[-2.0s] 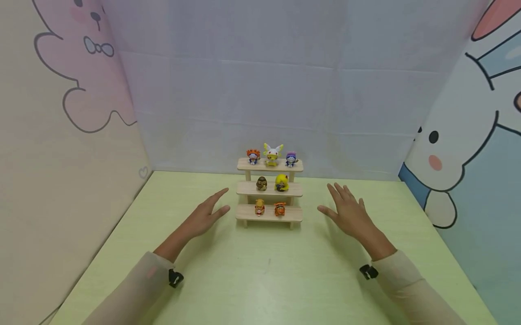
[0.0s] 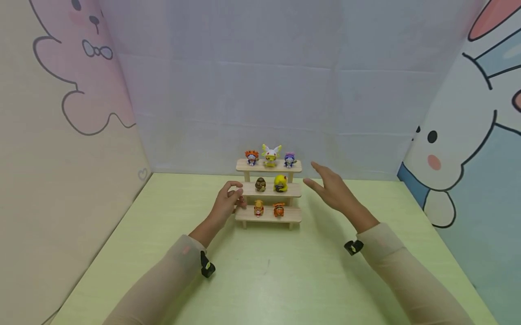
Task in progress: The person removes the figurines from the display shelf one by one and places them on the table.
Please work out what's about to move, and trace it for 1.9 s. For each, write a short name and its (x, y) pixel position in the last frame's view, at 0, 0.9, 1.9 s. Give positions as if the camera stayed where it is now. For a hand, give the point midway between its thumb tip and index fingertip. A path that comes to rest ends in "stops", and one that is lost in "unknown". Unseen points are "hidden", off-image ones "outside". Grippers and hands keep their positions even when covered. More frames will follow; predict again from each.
right hand: (307, 171) (298, 158) (288, 156)

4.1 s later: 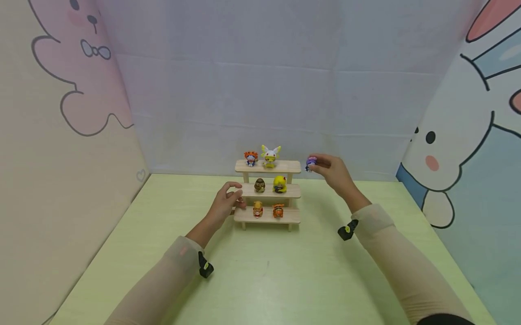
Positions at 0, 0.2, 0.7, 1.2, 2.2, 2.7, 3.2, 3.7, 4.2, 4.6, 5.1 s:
purple-hooded figurine: (311, 163) (313, 167) (320, 174) (322, 181) (322, 192) (322, 196) stops
right hand: (308, 161) (311, 164) (317, 172) (320, 179) (320, 190) (320, 194) (320, 195) (322, 191) (319, 182) (314, 174) (303, 163)

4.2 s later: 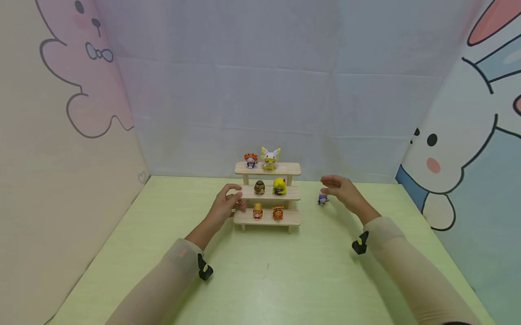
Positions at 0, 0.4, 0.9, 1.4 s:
right hand: (319, 183) (314, 175) (303, 165) (293, 158)

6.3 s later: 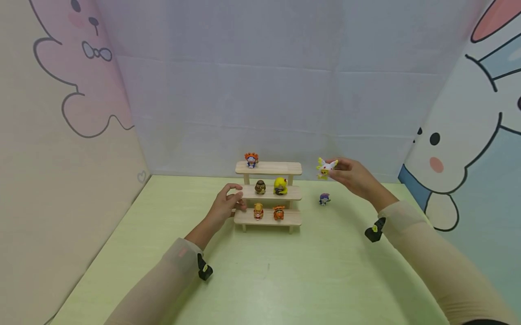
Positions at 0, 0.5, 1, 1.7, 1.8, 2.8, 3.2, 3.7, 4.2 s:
yellow figurine with big white ears: (326, 169) (335, 176) (342, 184) (343, 193) (343, 194) (343, 197) stops
right hand: (326, 167) (335, 175) (342, 183) (343, 192) (343, 193) (344, 195) (344, 194) (345, 191) (347, 182)

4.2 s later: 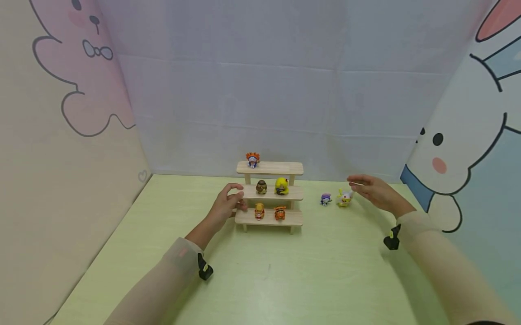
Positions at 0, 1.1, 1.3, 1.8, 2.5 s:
right hand: (349, 182) (330, 164) (323, 161) (303, 155) unknown

